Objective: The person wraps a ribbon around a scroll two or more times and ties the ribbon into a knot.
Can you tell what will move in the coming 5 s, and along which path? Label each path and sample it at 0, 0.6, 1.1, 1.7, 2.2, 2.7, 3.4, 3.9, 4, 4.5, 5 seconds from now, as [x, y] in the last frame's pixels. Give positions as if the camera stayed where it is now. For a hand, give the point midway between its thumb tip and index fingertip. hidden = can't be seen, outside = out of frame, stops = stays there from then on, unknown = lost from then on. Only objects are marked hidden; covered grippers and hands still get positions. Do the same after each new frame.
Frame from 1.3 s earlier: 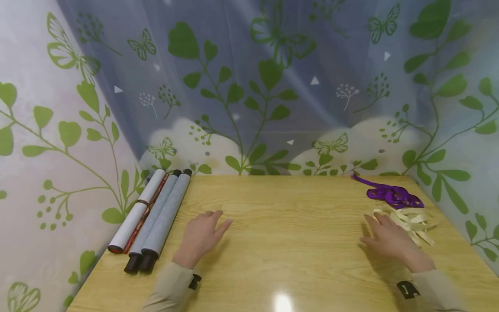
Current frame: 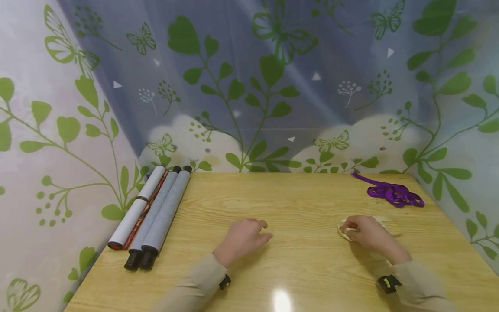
cream satin ribbon: [370, 225] [313, 237] [301, 246] [296, 242] [280, 225] [289, 221] [289, 224] [287, 224] [285, 226] [286, 238] [292, 230]
left hand: [268, 228] [284, 231] [289, 230] [277, 229] [257, 212] [226, 199] [208, 195] [242, 220] [239, 228] [223, 234] [213, 219]
right hand: [340, 228] [302, 227] [290, 231] [296, 223] [328, 202] [368, 190] [378, 191] [320, 225] [319, 224] [350, 218] [377, 207]

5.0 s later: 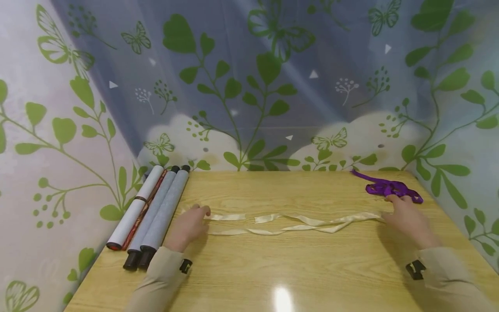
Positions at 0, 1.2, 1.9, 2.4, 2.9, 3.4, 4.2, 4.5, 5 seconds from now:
left hand: [211, 218] [214, 219] [231, 223] [228, 213] [225, 215] [220, 223] [205, 221] stops

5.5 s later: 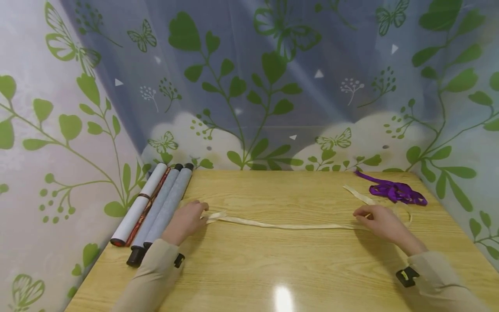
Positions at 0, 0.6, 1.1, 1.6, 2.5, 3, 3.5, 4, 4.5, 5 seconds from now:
blue-gray double scroll with black ends: [165, 210] [165, 210] [165, 210] [165, 210] [165, 210] [166, 210] [169, 205] [186, 205] [208, 206] [232, 209]
left hand: [210, 211] [197, 210] [182, 211] [171, 217] [168, 213] [166, 210] [168, 205] [186, 204] [206, 205] [228, 207]
right hand: [349, 214] [341, 208] [340, 209] [342, 210] [337, 209] [333, 208] [331, 205] [322, 205] [309, 207] [297, 209]

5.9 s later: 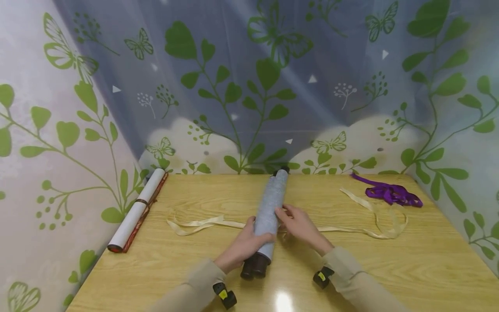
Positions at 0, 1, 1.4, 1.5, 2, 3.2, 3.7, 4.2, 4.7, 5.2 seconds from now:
cream satin ribbon: [327, 229] [327, 229] [327, 229] [327, 229] [327, 229] [271, 222] [269, 215] [269, 213] [268, 211] [268, 208]
blue-gray double scroll with black ends: [268, 218] [286, 221] stops
left hand: [265, 220] [289, 224] [293, 224] [293, 224] [288, 219] [264, 218] [261, 209] [259, 209] [253, 207] [256, 195]
right hand: [275, 205] [285, 210] [287, 210] [287, 210] [294, 208] [302, 217] [302, 209] [301, 206] [308, 213] [308, 198]

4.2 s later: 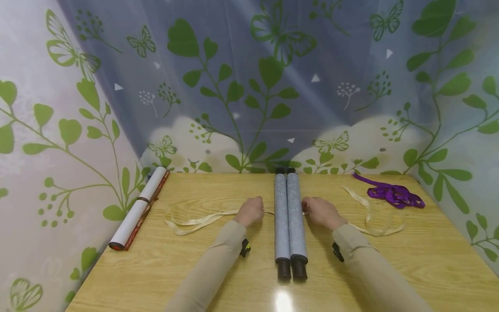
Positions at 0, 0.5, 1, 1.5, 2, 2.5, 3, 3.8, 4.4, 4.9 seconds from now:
cream satin ribbon: [270, 212] [270, 211] [269, 207] [270, 182] [280, 173] [281, 177] [283, 184] [281, 192] [289, 194] [288, 191]
left hand: [260, 208] [254, 206] [257, 194] [272, 180] [278, 173] [281, 173] [279, 176] [274, 170] [287, 191] [285, 190]
right hand: [303, 205] [309, 212] [309, 198] [301, 182] [296, 173] [278, 185] [284, 179] [288, 178] stops

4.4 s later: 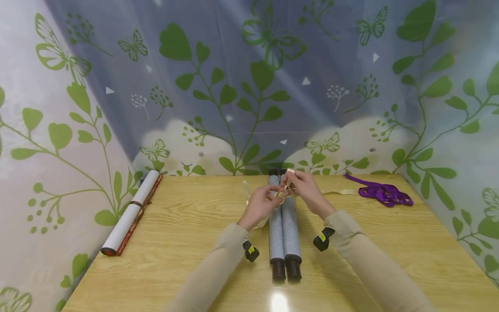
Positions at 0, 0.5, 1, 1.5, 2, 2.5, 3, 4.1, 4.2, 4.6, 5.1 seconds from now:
cream satin ribbon: [282, 194] [281, 192] [282, 192] [281, 192] [281, 193] [283, 199] [282, 202] stops
left hand: [281, 192] [278, 191] [279, 191] [261, 179] [247, 183] [231, 188] [205, 187] [199, 193] [204, 195] [237, 201] [261, 208]
right hand: [283, 176] [282, 177] [284, 175] [303, 168] [335, 161] [362, 162] [368, 165] [358, 187] unknown

